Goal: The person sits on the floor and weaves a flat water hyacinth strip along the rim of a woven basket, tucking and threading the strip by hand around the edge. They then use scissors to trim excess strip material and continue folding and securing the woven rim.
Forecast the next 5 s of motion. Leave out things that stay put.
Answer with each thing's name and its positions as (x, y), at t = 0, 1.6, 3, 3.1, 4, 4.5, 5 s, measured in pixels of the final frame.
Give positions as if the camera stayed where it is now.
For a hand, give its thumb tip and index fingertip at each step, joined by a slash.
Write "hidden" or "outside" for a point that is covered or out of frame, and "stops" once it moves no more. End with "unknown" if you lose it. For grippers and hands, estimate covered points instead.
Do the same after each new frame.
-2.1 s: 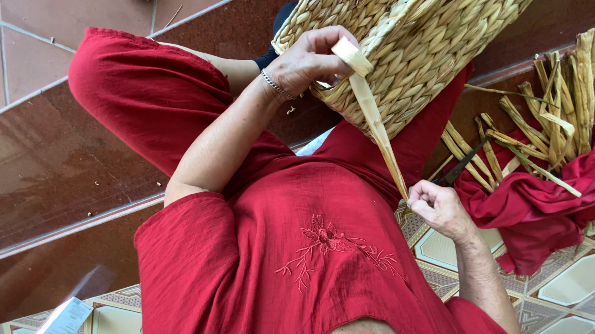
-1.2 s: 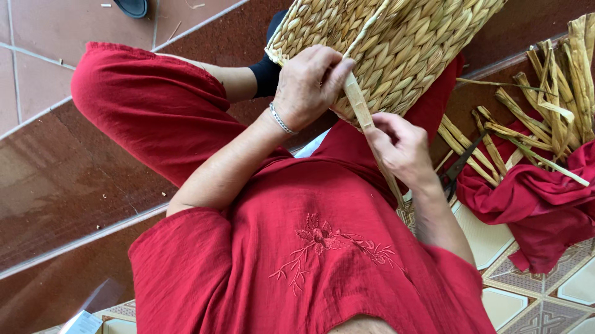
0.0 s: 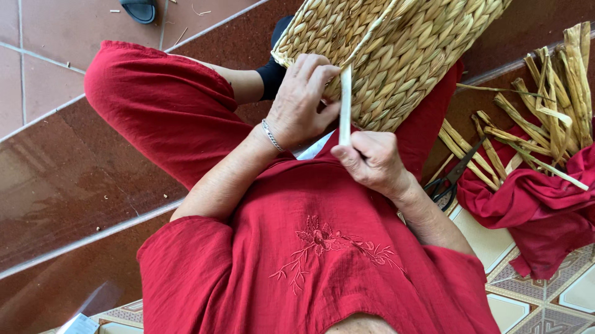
flat water hyacinth strip: (346, 111) (306, 41) (321, 42) (320, 42) (329, 41) stops
left hand: (338, 101)/(334, 75) (233, 2)/(237, 13) (335, 76)/(341, 58) (331, 75)/(338, 57) (337, 73)/(346, 52) (332, 74)/(347, 60) (334, 80)/(348, 53)
right hand: (334, 147)/(350, 154) (333, 108)/(334, 84) (332, 107)/(342, 81) (332, 110)/(344, 81) (342, 90)/(353, 75) (344, 80)/(352, 77) (346, 79)/(352, 81)

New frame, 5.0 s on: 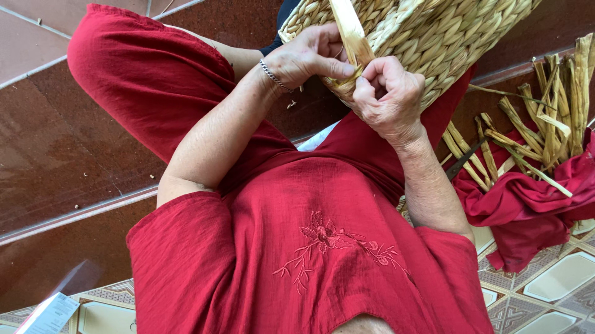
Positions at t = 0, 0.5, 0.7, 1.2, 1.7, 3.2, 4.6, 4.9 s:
woven water hyacinth basket: (407, 39) (406, 40) (408, 40) (403, 46) (403, 57) (394, 72) (402, 67) (409, 88)
flat water hyacinth strip: (351, 30) (348, 31) (344, 31) (346, 38) (369, 126) (348, 123) (296, 114) (355, 152)
left hand: (349, 73)/(364, 44) (350, 75)/(361, 46) (347, 75)/(359, 39) (345, 75)/(354, 31) (346, 82)/(360, 24) (351, 83)/(345, 82) (347, 66)/(342, 69) (445, 114)/(435, 107)
right hand: (361, 72)/(368, 76) (360, 73)/(366, 74) (368, 77)/(371, 77) (371, 87)/(362, 102) (390, 197)/(396, 207) (343, 149)/(355, 164) (366, 111)/(416, 84) (423, 140)/(478, 107)

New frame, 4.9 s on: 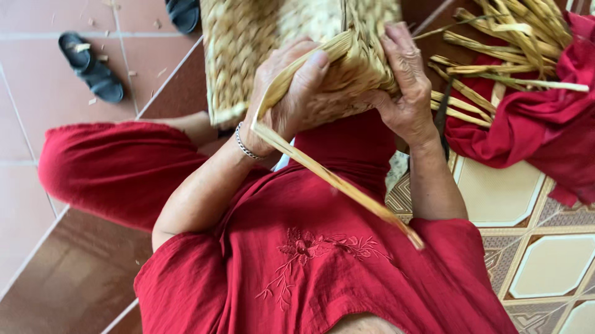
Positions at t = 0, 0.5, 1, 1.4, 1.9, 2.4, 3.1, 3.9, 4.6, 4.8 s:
woven water hyacinth basket: (297, 56) (290, 48) (287, 39) (271, 31) (273, 33) (283, 36) (277, 37) stops
flat water hyacinth strip: (270, 135) (303, 45) outside outside (357, 11) (330, 12) outside outside outside outside
left hand: (321, 58)/(323, 58) (311, 23)/(336, 32) outside (386, 13)/outside (350, 44)/(328, 13) outside (362, 39)/(367, 20) (375, 46)/(373, 35) (373, 43)/(377, 41) (376, 71)/(377, 24)
right hand: (358, 96)/(384, 38) (391, 95)/(404, 33) (393, 48)/(395, 29) (389, 47)/(392, 30) (384, 52)/(393, 28) (377, 60)/(392, 35) (376, 59)/(408, 31) (372, 60)/(391, 49) (371, 53)/(386, 52) (387, 65)/(401, 67)

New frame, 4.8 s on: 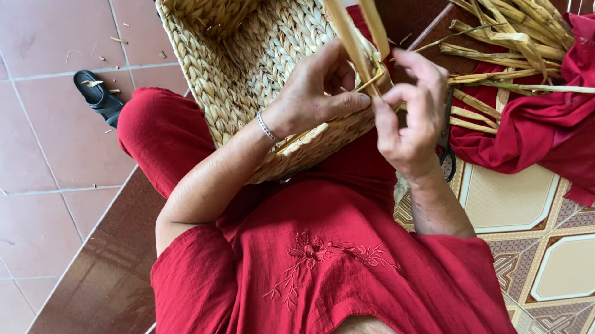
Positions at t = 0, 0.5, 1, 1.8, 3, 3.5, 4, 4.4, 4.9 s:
flat water hyacinth strip: (351, 32) (377, 109) (379, 136) (383, 122) (356, 33) (353, 31) (350, 28) (347, 26) (360, 35)
left hand: (369, 102)/(367, 58) (367, 95)/(366, 37) (365, 96)/(366, 76) (366, 96)/(358, 91) (355, 28)/(358, 23) unknown
right hand: (379, 99)/(392, 101) (400, 178)/(403, 178) (398, 203)/(402, 201) (379, 137)/(393, 155) (377, 89)/(387, 66) (369, 93)/(388, 76) (369, 96)/(390, 76) (368, 96)/(399, 74) (365, 95)/(380, 92)

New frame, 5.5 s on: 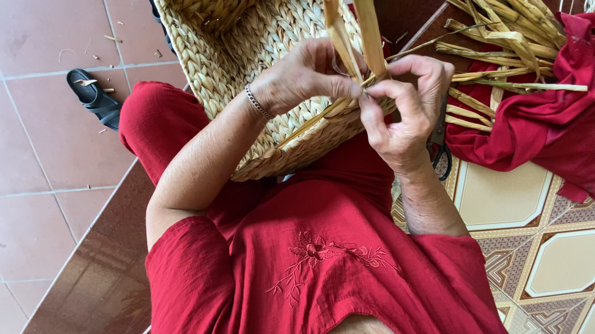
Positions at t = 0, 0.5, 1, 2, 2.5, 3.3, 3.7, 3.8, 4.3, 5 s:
woven water hyacinth basket: (274, 74) (276, 75) (274, 74) (275, 76) (274, 77) (275, 71) (273, 71) (272, 68) (268, 67) (273, 58)
flat water hyacinth strip: (358, 32) (364, 102) (365, 128) (353, 118) (349, 123) stops
black-handled scissors: (440, 141) (440, 141) (440, 141) (440, 141) (435, 134) (483, 135) (524, 89) (516, 72) (460, 53) (470, 52)
left hand: (356, 91)/(363, 71) (359, 97)/(360, 47) (356, 92)/(356, 69) (354, 95)/(342, 91) (363, 35)/(362, 32) (326, 36)/(328, 41) (330, 33)/(328, 38) (331, 34)/(330, 35) (335, 34)/(329, 28) (330, 24)/(326, 22)
right hand: (366, 93)/(378, 92) (392, 179)/(397, 180) (384, 193)/(383, 197) (340, 141)/(351, 152) (423, 151)/(429, 149) (475, 146)/(471, 135) (503, 154)/(520, 81) (500, 138)/(507, 62) (461, 102)/(453, 37) (490, 85)/(482, 40)

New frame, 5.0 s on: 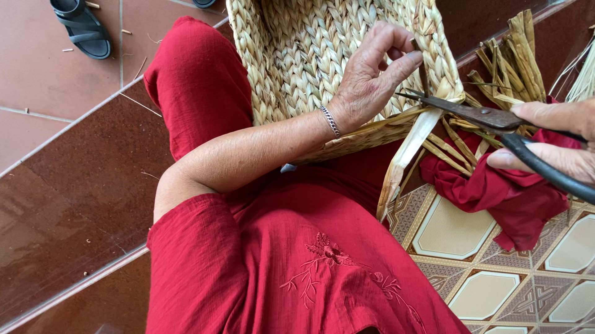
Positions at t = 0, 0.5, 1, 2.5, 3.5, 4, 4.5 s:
woven water hyacinth basket: (344, 65) (349, 70) (351, 70) (280, 74) (289, 85) (291, 86) (286, 85)
black-handled scissors: (502, 122) (534, 54) (481, 43) (395, 46) (389, 47) (397, 51) (406, 101)
left hand: (417, 57)/(411, 53) outside (242, 26)/(237, 23) unknown
right hand: (518, 160)/(522, 119) (499, 108)/(521, 62) (468, 27)/(466, 11) (402, 46)/(386, 47) (369, 63)/(380, 41) (376, 66)/(388, 45) (425, 93)/(393, 103)

